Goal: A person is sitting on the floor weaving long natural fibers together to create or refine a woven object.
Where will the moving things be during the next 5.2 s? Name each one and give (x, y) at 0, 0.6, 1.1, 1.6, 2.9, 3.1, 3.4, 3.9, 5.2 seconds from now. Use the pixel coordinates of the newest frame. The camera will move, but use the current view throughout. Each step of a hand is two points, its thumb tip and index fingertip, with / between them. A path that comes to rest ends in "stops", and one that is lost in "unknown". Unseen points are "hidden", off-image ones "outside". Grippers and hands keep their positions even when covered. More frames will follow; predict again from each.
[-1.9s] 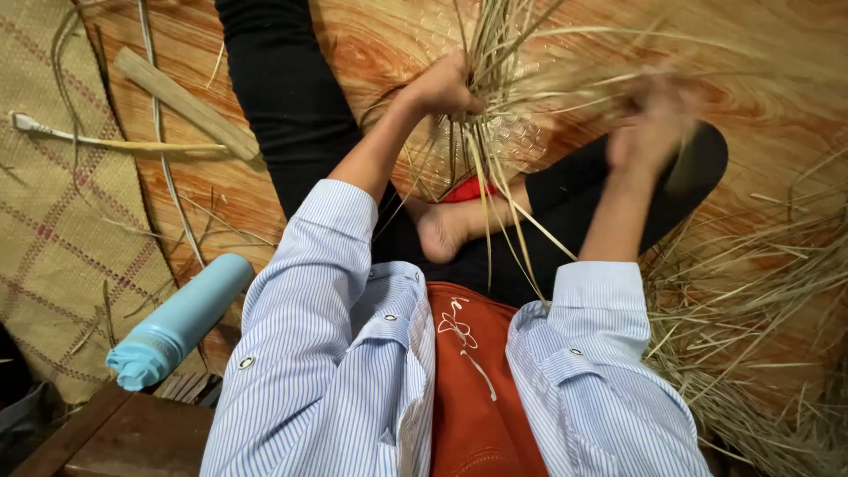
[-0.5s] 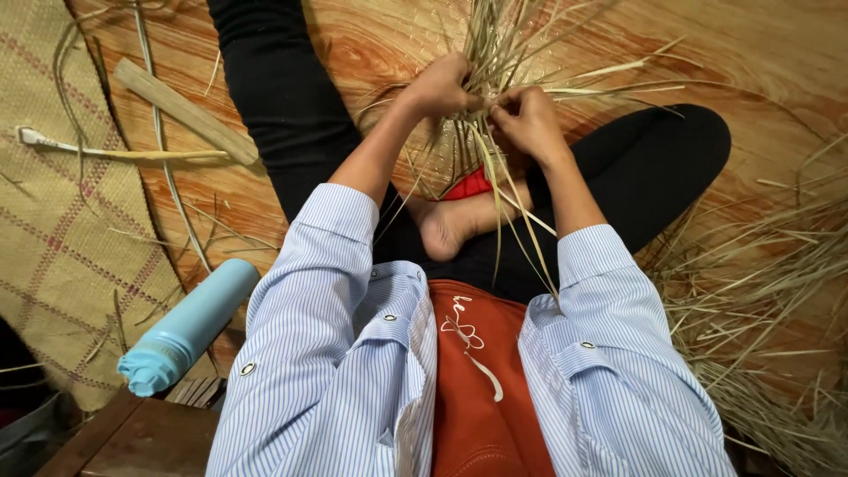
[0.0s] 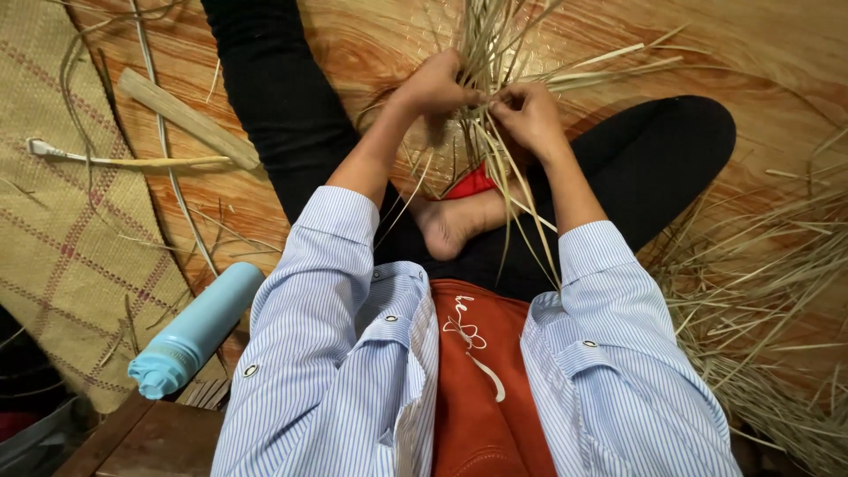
left hand: (480, 104)/(467, 86) (472, 108)/(485, 89) (477, 112)/(484, 94) (483, 113)/(485, 110) (485, 117)/(473, 102) (480, 119)/(477, 116) (488, 116)/(483, 107) (484, 117)/(486, 110) (472, 119)/(479, 105)
right hand: (493, 108)/(494, 107) (496, 110)/(496, 110) (497, 133)/(492, 111) (500, 125)/(487, 114) (489, 142)/(488, 133) (509, 152)/(491, 133) (522, 124)/(516, 113) (509, 104)/(503, 108) (492, 120)/(500, 116)

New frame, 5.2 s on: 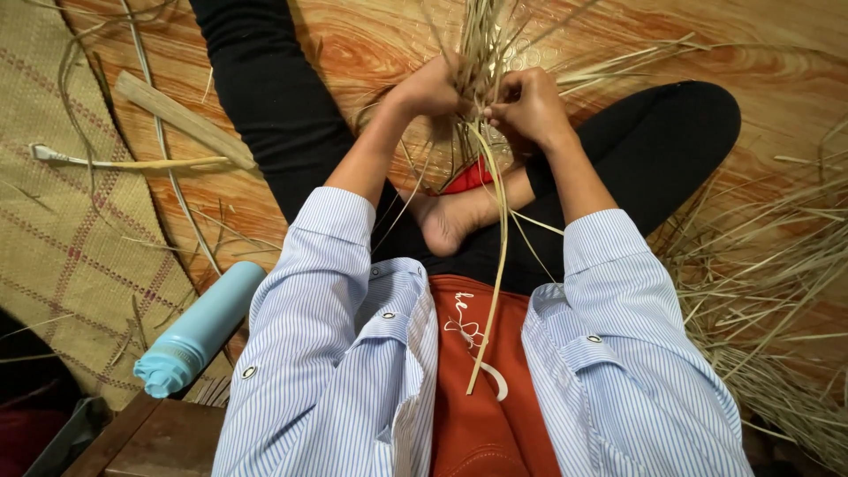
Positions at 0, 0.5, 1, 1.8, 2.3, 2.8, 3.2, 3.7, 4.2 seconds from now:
partly woven straw basket with loose strands: (480, 101) (480, 100) (480, 103) (477, 112) (479, 117) (482, 119) (489, 118) stops
left hand: (468, 112)/(475, 97) (471, 101)/(476, 96) (480, 105)/(477, 108) (466, 112)/(479, 91) (462, 128)/(476, 87) (485, 126)/(476, 132) (480, 131)/(477, 130) (481, 127)/(486, 122) (486, 121)/(485, 118)
right hand: (488, 112)/(496, 107) (489, 112)/(491, 109) (487, 107)/(488, 106) (487, 127)/(489, 125) (492, 130)/(488, 127) (490, 131)/(493, 125) (505, 130)/(494, 122) (507, 128)/(500, 124) (503, 125)/(501, 120)

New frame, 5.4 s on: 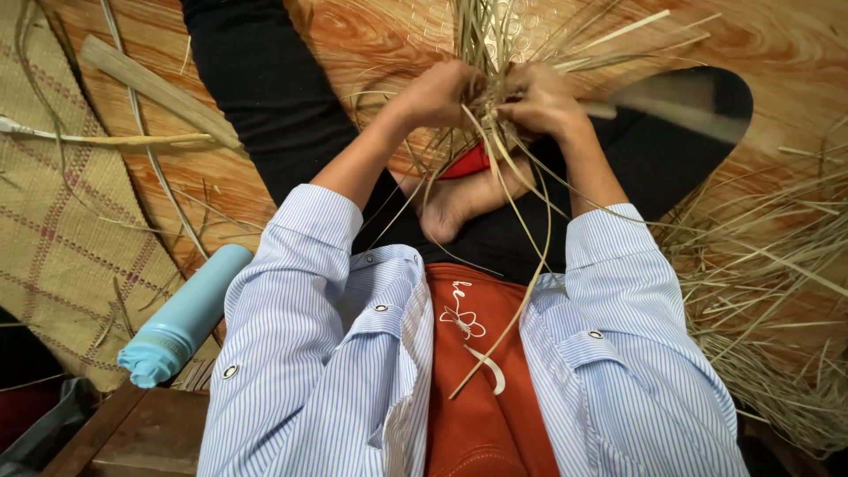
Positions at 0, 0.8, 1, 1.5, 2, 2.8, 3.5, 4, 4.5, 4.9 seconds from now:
left hand: (472, 123)/(477, 111) (474, 108)/(481, 98) (478, 102)/(479, 104) (480, 107)/(480, 99) (494, 108)/(480, 110) (489, 104)/(480, 105) (488, 107)/(475, 107) (477, 114)/(468, 97) (475, 114)/(472, 98) (482, 115)/(471, 91)
right hand: (503, 115)/(499, 101) (501, 108)/(494, 90) (504, 106)/(495, 69) (505, 112)/(507, 101) (503, 116)/(500, 99) (504, 103)/(505, 88) (502, 106)/(501, 88) (510, 110)/(505, 74) (511, 112)/(510, 99) (499, 109)/(498, 95)

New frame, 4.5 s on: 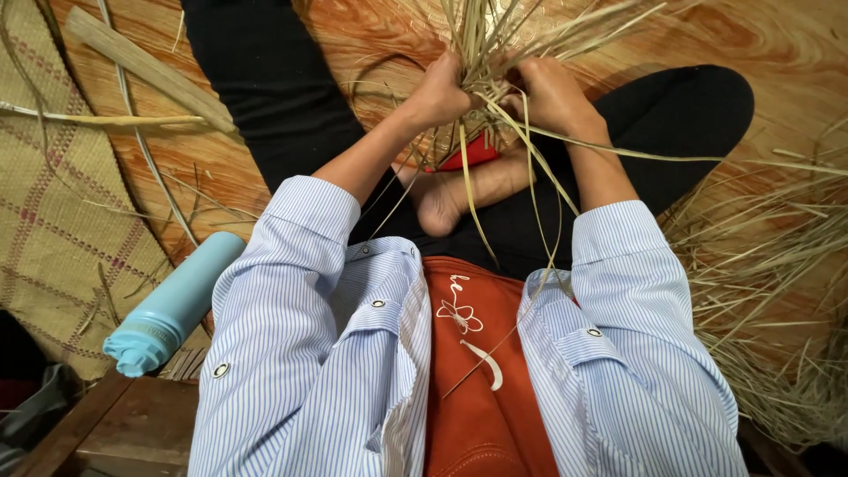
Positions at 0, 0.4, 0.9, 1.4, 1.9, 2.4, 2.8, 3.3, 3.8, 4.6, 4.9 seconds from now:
left hand: (477, 104)/(474, 87) (484, 106)/(473, 80) (479, 102)/(477, 87) (473, 99)/(476, 82) (495, 86)/(488, 88) (498, 80)/(497, 64) (477, 84)/(492, 54) (504, 95)/(486, 92) (489, 99)/(488, 93) (493, 111)/(502, 96) (496, 106)/(496, 95)
right hand: (514, 103)/(514, 89) (503, 100)/(502, 85) (506, 93)/(506, 93) (680, 8)/outside (526, 119)/(507, 90) (505, 104)/(502, 94) (499, 101)/(512, 92) (504, 104)/(502, 100) (501, 106)/(502, 101) (510, 114)/(505, 100) (527, 101)/(530, 90)

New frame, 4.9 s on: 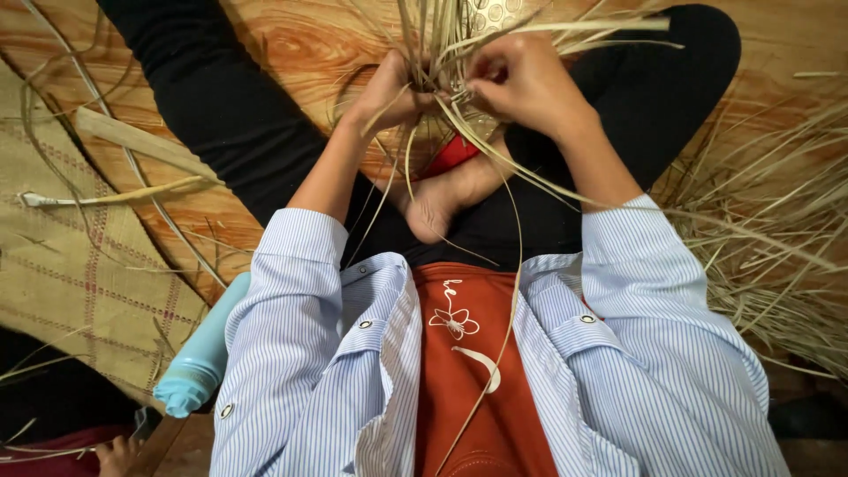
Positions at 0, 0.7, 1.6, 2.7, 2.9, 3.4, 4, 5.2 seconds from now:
left hand: (450, 101)/(446, 91) (447, 98)/(438, 79) (435, 98)/(433, 77) (442, 91)/(433, 83) (458, 93)/(437, 101) (450, 97)/(443, 102) (457, 86)/(433, 80) (416, 108)/(421, 91)
right hand: (475, 90)/(474, 79) (476, 109)/(471, 88) (465, 112)/(452, 104) (455, 101)/(453, 94) (460, 100)/(454, 86) (460, 103)/(460, 85) (445, 109)/(447, 101) (459, 104)/(463, 77)

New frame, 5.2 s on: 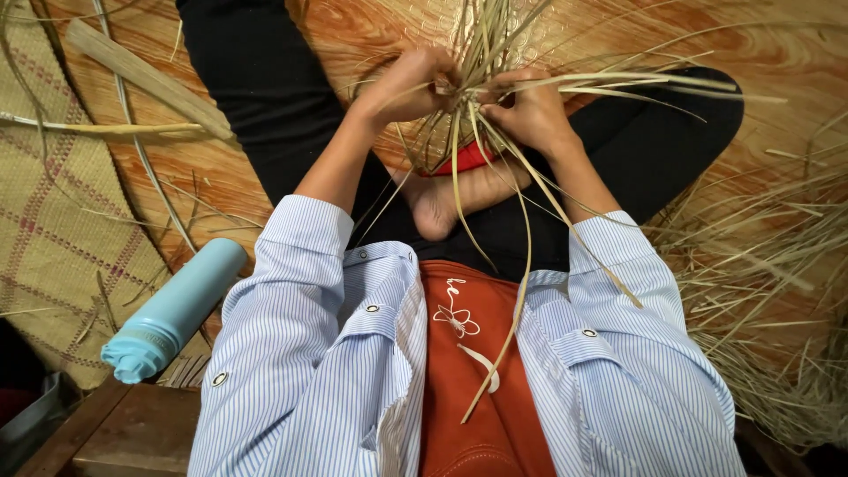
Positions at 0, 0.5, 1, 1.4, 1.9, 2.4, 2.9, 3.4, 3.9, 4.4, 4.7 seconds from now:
partly woven straw basket with loose strands: (469, 93) (469, 90) (473, 85) (468, 88) (472, 90) (474, 87) (471, 90) (476, 90) (476, 85) (485, 81) (486, 81)
left hand: (448, 105)/(457, 89) (451, 112)/(466, 99) (461, 110)/(460, 104) (464, 107)/(462, 103) (466, 107)/(461, 106) (478, 106)/(466, 102) (474, 95)/(466, 95) (479, 93)/(467, 89) (479, 95)/(480, 97) (483, 89)/(477, 91) (487, 82)/(476, 87)
right hand: (489, 111)/(498, 86) (490, 106)/(495, 82) (488, 105)/(488, 73) (479, 102)/(482, 90) (492, 105)/(490, 92) (492, 102)/(493, 98) (494, 118)/(486, 93) (490, 106)/(485, 96) (487, 95)/(486, 89) (513, 116)/(508, 101) (521, 99)/(514, 82)

